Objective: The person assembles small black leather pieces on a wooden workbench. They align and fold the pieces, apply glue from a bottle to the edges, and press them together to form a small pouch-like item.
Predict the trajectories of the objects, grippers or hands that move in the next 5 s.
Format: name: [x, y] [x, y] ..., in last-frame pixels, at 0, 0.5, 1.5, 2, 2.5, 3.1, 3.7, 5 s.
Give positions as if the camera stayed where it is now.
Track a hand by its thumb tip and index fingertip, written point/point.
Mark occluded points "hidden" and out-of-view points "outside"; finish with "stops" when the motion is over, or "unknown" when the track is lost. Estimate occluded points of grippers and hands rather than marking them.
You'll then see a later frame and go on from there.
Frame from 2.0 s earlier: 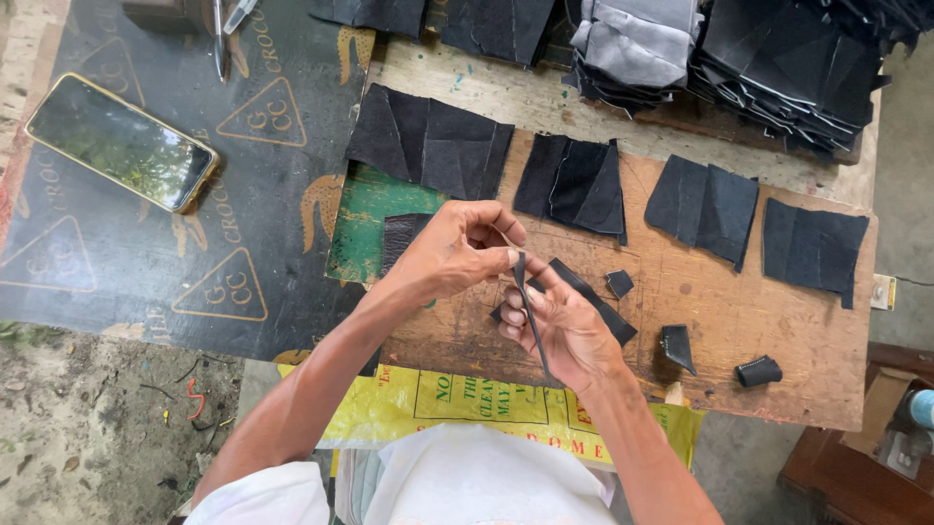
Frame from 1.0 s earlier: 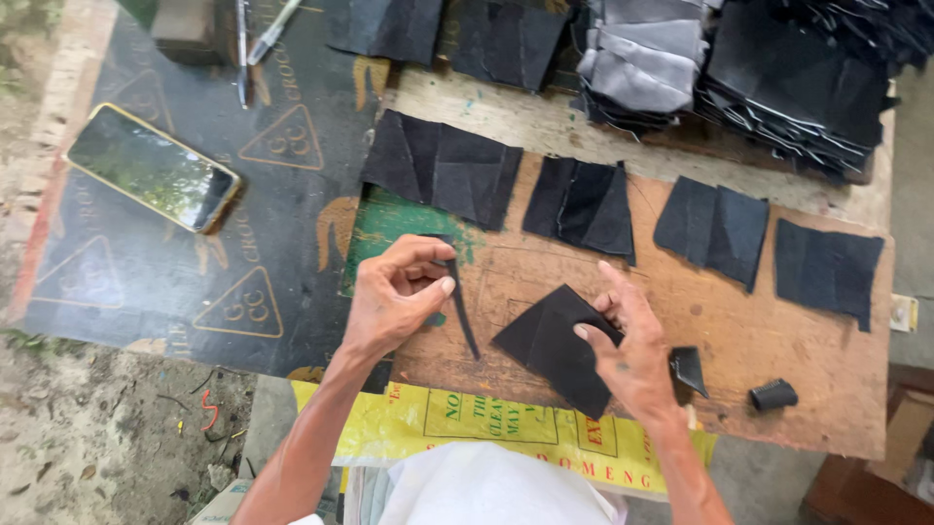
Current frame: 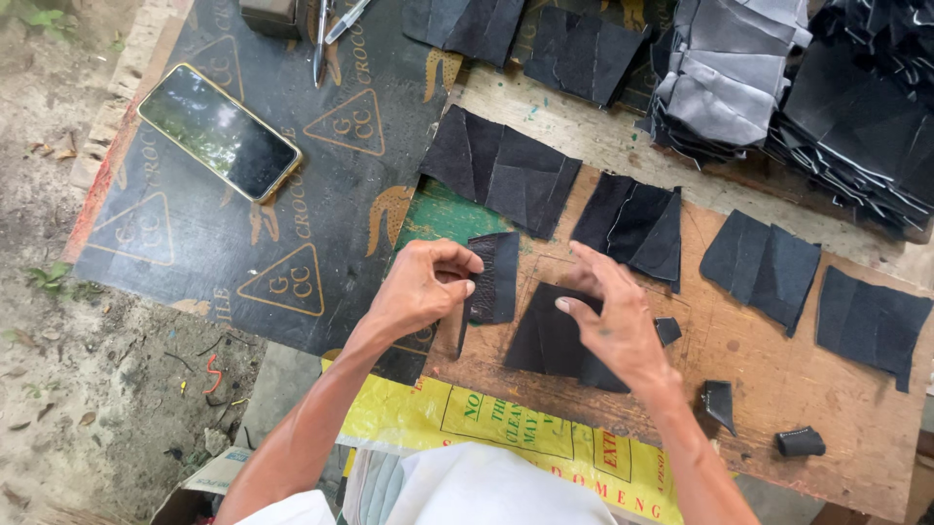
thin black leather strip: [463, 324] [441, 367] [344, 286] [343, 289] [341, 294] [328, 283] [315, 273] [315, 273]
textured black leather piece: [493, 279] [463, 299] [287, 310] [288, 276] stops
black patchwork leather panel: [562, 338] [562, 338] [414, 278] [420, 274] [403, 277] [398, 282] [386, 280] [406, 279]
curled black leather scrap: [717, 405] [717, 405] [717, 405] [717, 405] [717, 405] [717, 405] [717, 405] [670, 372]
left hand: [469, 282]/[477, 267] [452, 333]/[475, 297] [329, 257]/[321, 227] [333, 236]/[340, 205] [333, 251]/[338, 234] [361, 246]/[357, 230] [490, 276]/[497, 256] [525, 240]/[538, 190]
right hand: [560, 302]/[571, 245] [502, 269]/[493, 204] [409, 236]/[392, 186] [413, 231]/[403, 185] [406, 240]/[394, 184] [494, 270]/[489, 261] [584, 359]/[595, 357] [644, 389]/[668, 351]

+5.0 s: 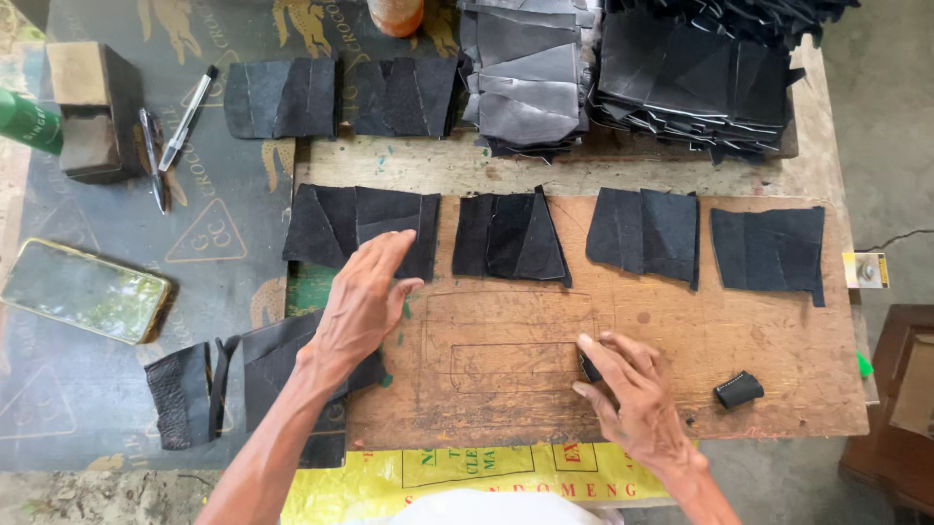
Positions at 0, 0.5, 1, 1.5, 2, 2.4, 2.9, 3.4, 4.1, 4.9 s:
large patchwork leather panel: [375, 225] [375, 225] [372, 224] [434, 384] [452, 323] [419, 326] [405, 306] [418, 308] stops
tapered black leather piece: [308, 229] [308, 229] [308, 229] [425, 261] [536, 292] [527, 324] [625, 284] [543, 301] stops
curled black leather scrap: [591, 363] [609, 367] [702, 358] stops
left hand: [416, 282]/[408, 234] [424, 282]/[427, 237] [405, 251]/[413, 233] [469, 300]/[479, 250] [483, 413]/[483, 380] [484, 358]/[485, 317] [473, 327]/[452, 288] [487, 340]/[465, 295] stops
right hand: [582, 383]/[589, 339] [598, 373]/[610, 344] [611, 355]/[612, 344] [515, 349]/[521, 273] [535, 337]/[560, 267] [529, 340]/[545, 294] [618, 328]/[626, 306] [534, 334]/[533, 295] [529, 330]/[528, 297] [528, 328]/[524, 296]

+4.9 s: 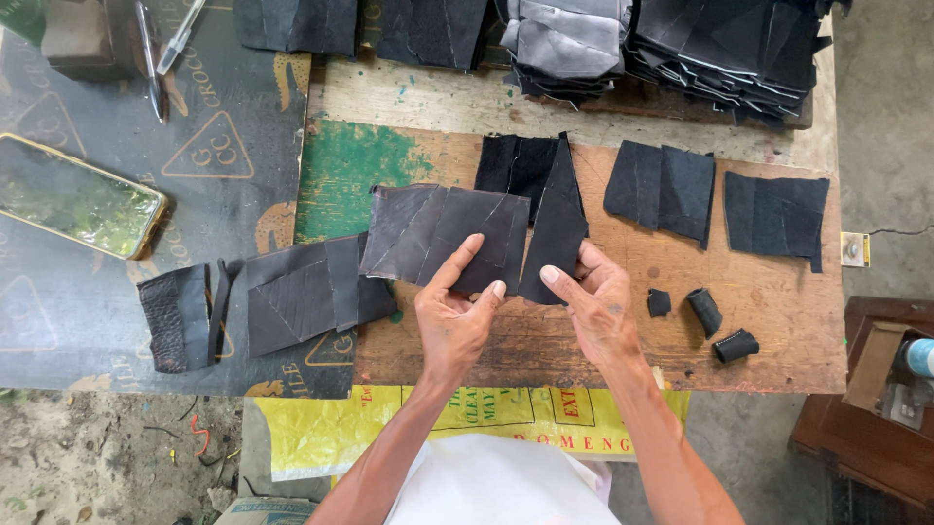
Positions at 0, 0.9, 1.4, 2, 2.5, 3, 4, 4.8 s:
large patchwork leather panel: [445, 239] [445, 237] [440, 238] [443, 240] [439, 239] [441, 241] [446, 241] [473, 262]
tapered black leather piece: [555, 245] [552, 237] [549, 241] [550, 241] [548, 244] [547, 250] [544, 257] [567, 262]
left hand: [501, 285]/[481, 236] [499, 283]/[479, 234] [500, 281]/[475, 232] [503, 280]/[475, 231] [504, 282]/[475, 233] [503, 283]/[475, 237] [503, 276]/[474, 237] [509, 382]/[511, 292]
right hand: [546, 270]/[542, 242] [535, 281]/[559, 227] [529, 289]/[543, 241] [527, 287]/[543, 242] [525, 291]/[536, 243] [525, 292]/[536, 250] [525, 284]/[538, 245] [545, 288]/[558, 255]

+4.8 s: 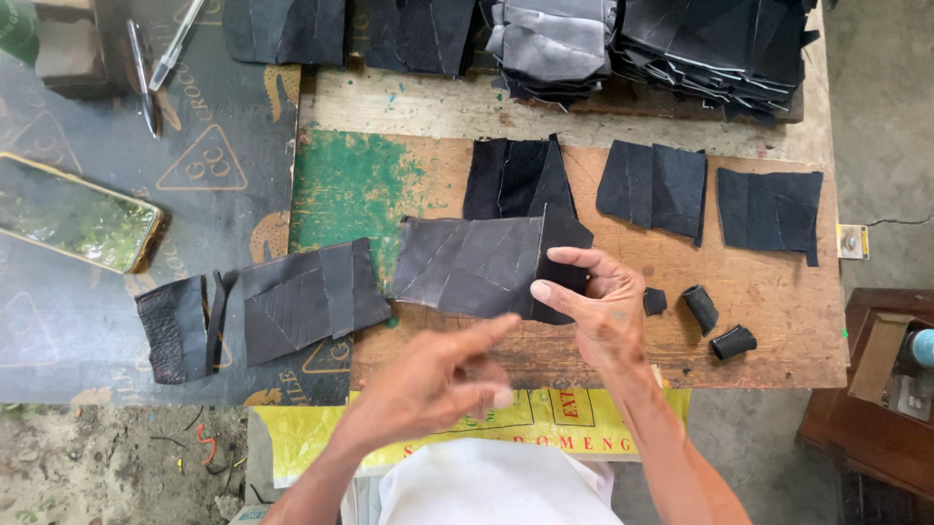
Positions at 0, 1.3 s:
large patchwork leather panel: [467, 265] [448, 317]
tapered black leather piece: [562, 262] [554, 286]
left hand: [504, 384]/[506, 295] [509, 299]/[529, 260]
right hand: [539, 289]/[552, 257] [540, 304]/[545, 275]

